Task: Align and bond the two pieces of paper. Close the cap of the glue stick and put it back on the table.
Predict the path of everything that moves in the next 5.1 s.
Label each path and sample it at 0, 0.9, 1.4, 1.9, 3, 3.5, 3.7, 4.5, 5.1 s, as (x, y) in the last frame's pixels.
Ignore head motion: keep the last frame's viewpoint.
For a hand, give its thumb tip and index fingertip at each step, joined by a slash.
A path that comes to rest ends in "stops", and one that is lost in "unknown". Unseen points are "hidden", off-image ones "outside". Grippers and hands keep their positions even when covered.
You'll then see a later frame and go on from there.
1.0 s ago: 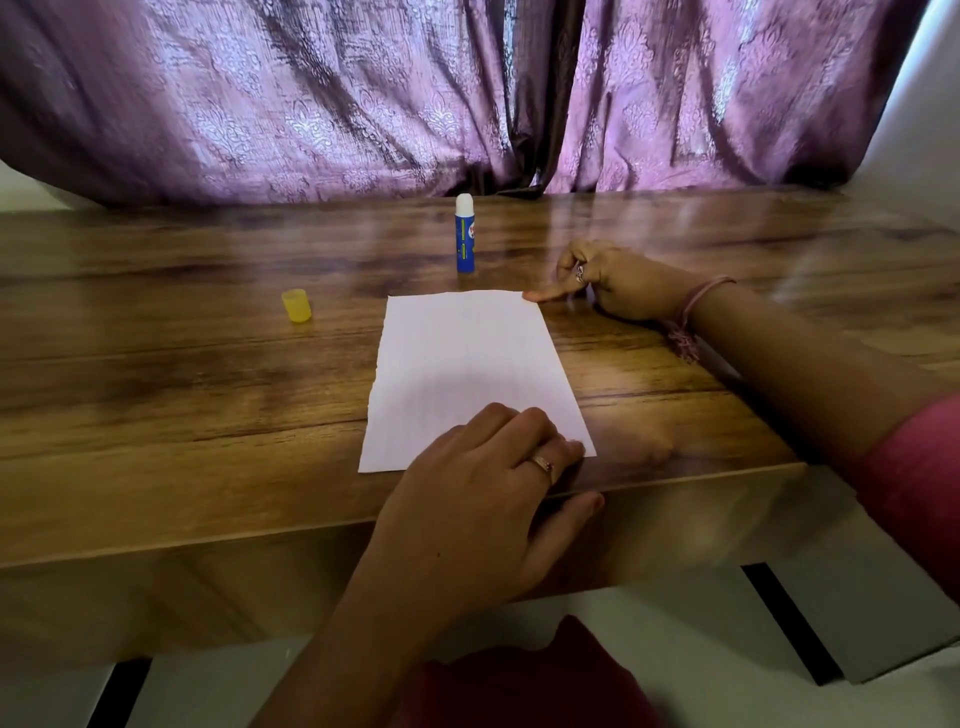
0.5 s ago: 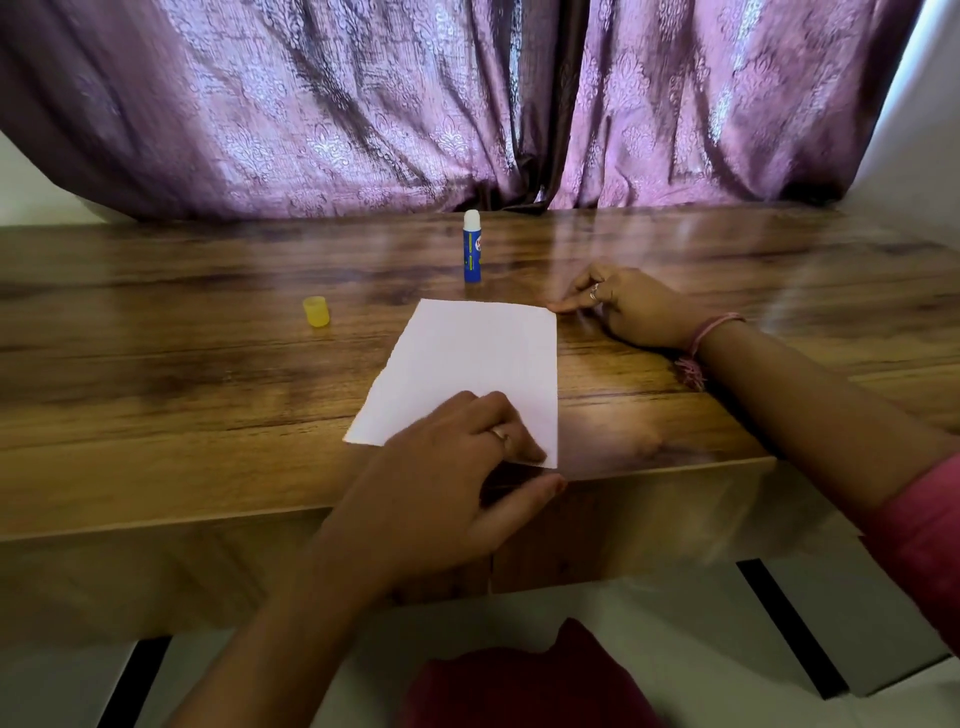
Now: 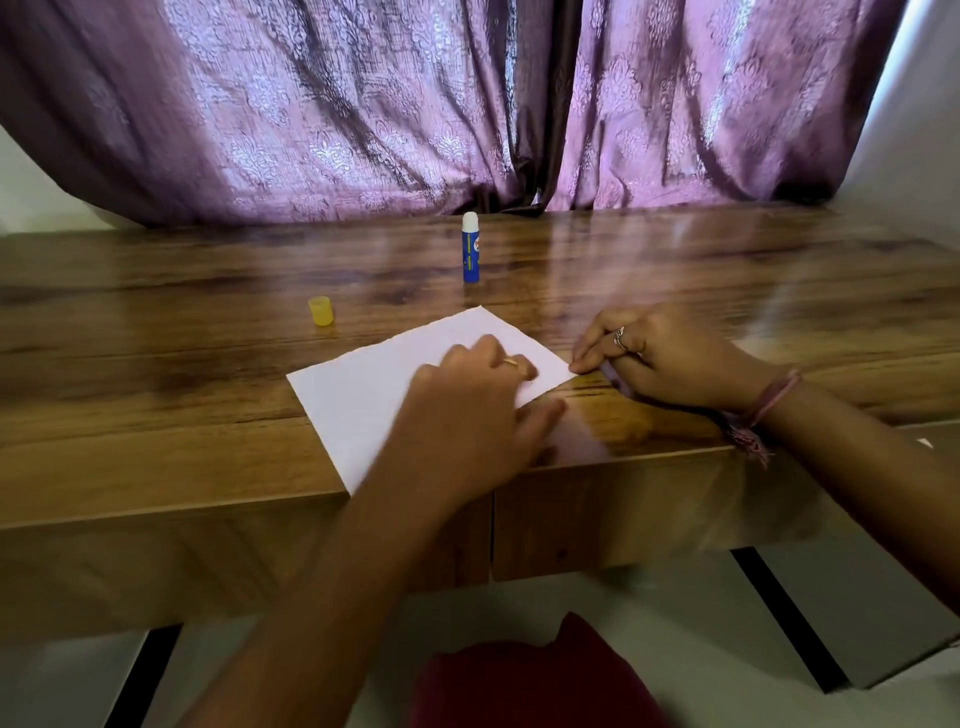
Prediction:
white paper sheet: (427, 383) (427, 380) (423, 380) (416, 387) (581, 320) (592, 316) stops
left hand: (558, 393)/(533, 368) (616, 415)/(554, 368) (612, 416)/(558, 362) (382, 402)/(370, 367) (346, 345)/(309, 320) (433, 315)/(425, 307) (434, 316)/(425, 310) (464, 251)/(498, 236) (478, 278)/(471, 256)
right hand: (610, 358)/(579, 369) (557, 297)/(502, 313) (548, 301)/(503, 289) (476, 404)/(458, 363) (566, 339)/(579, 333) (478, 263)/(501, 241) (461, 272)/(482, 259) (481, 276)/(454, 278) (465, 328)/(459, 296)

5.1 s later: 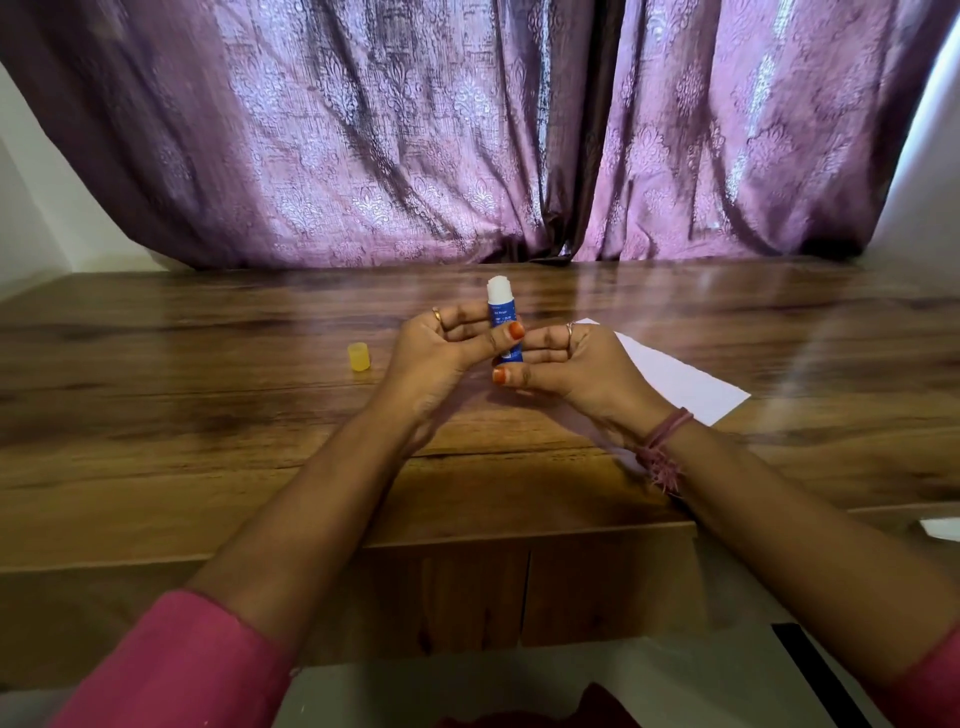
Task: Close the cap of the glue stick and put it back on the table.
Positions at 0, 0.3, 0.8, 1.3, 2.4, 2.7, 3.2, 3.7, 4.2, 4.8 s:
white paper sheet: (638, 378) (638, 378) (638, 378) (638, 378) (638, 378) (638, 378) (638, 378) (638, 378) (629, 379) (563, 368)
blue glue stick: (506, 323) (498, 321) (506, 324) (503, 324) (492, 330) (489, 329) (490, 336) (481, 324) (454, 366) (460, 358)
yellow glue stick cap: (358, 356) (358, 356) (358, 356) (358, 356) (406, 311) (441, 308) (458, 308) (466, 293) (441, 339) (457, 333)
left hand: (517, 334)/(511, 312) (521, 323)/(506, 307) (511, 336)/(520, 309) (513, 343)/(502, 312) (407, 323)/(416, 302) (439, 322)/(441, 293) (451, 318)/(451, 300) (486, 341)/(469, 279) (470, 355)/(440, 331) (479, 342)/(460, 345)
right hand: (503, 382)/(497, 350) (495, 384)/(484, 357) (505, 382)/(492, 355) (499, 382)/(491, 353) (498, 366)/(497, 341) (498, 367)/(494, 340) (494, 366)/(491, 343) (482, 363)/(477, 355) (587, 386)/(574, 390) (511, 387)/(501, 358)

